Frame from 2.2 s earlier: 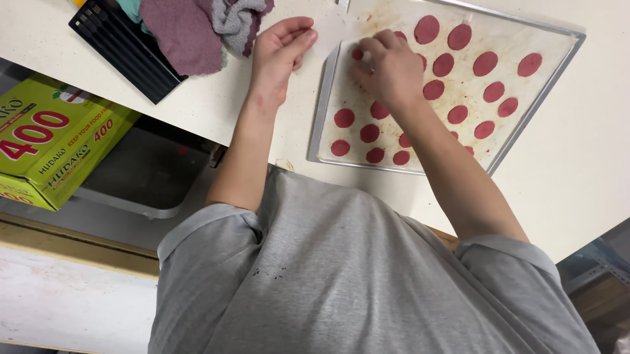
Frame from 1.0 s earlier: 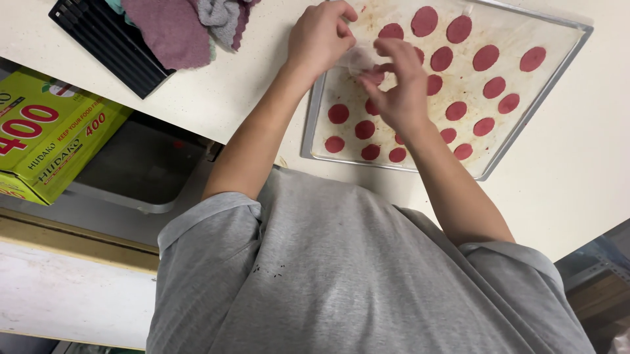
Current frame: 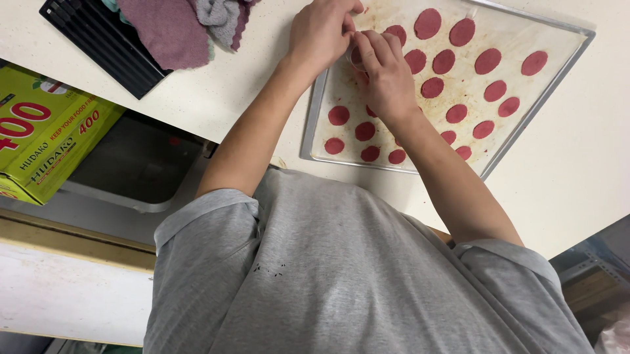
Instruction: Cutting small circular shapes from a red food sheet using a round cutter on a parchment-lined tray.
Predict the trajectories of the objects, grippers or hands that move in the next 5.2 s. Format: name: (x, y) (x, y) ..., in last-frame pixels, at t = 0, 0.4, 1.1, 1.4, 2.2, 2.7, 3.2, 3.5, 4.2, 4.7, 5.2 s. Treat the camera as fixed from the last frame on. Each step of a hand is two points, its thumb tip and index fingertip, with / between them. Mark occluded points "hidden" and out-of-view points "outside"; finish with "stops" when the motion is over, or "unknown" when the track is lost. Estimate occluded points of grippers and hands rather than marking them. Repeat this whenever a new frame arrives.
small translucent parchment square: (354, 54) (361, 47) (373, 88) (365, 109) (360, 49) (363, 49) (363, 49) (361, 45) (346, 62) (352, 64) (317, 52)
small clear round cutter cup: (359, 61) (379, 74) (446, 180) (449, 174) (390, 140) (363, 102) (362, 97) (361, 93) (380, 154) (387, 132) (395, 94)
left hand: (349, 31)/(357, 7) (351, 28)/(362, 9) (363, 102)/(369, 98) (360, 115)/(365, 112) (352, 44)/(354, 41) (348, 44)/(350, 33) (347, 46)/(350, 37) (346, 47)/(348, 34) (327, 64)/(327, 56) (333, 69)/(333, 60) (301, 59)/(302, 50)
right hand: (357, 69)/(356, 32) (369, 75)/(380, 37) (434, 182)/(462, 165) (433, 178)/(455, 159) (380, 143)/(388, 114) (356, 118)/(378, 48) (358, 112)/(377, 45) (357, 113)/(372, 45) (379, 150)/(378, 103) (390, 111)/(377, 79) (411, 78)/(403, 70)

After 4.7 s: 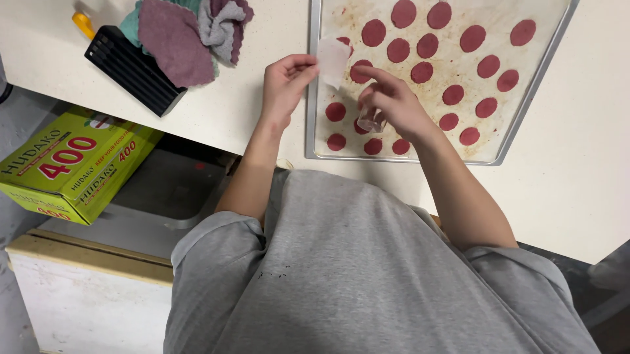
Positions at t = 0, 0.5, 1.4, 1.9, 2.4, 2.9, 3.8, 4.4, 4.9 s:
small translucent parchment square: (333, 61) (301, 55) (355, 77) (373, 79) (358, 49) (357, 47) (355, 45) (387, 106) (397, 115)
small clear round cutter cup: (371, 118) (378, 84) (371, 126) (381, 110) (401, 116) (402, 116) (396, 121) (388, 126) (398, 133)
left hand: (316, 68)/(316, 60) (286, 63)/(287, 55) (337, 83)/(338, 75) (369, 80)/(365, 71) (361, 54)/(352, 51) (356, 44)/(349, 44) (352, 29)/(343, 31) (365, 76)/(357, 58) (358, 63)/(357, 40)
right hand: (369, 96)/(356, 70) (389, 65)/(382, 60) (376, 104)/(369, 94) (380, 85)/(376, 89) (404, 96)/(399, 98) (405, 97)/(400, 97) (398, 103)/(393, 103) (389, 103)/(384, 108) (401, 113)/(396, 117)

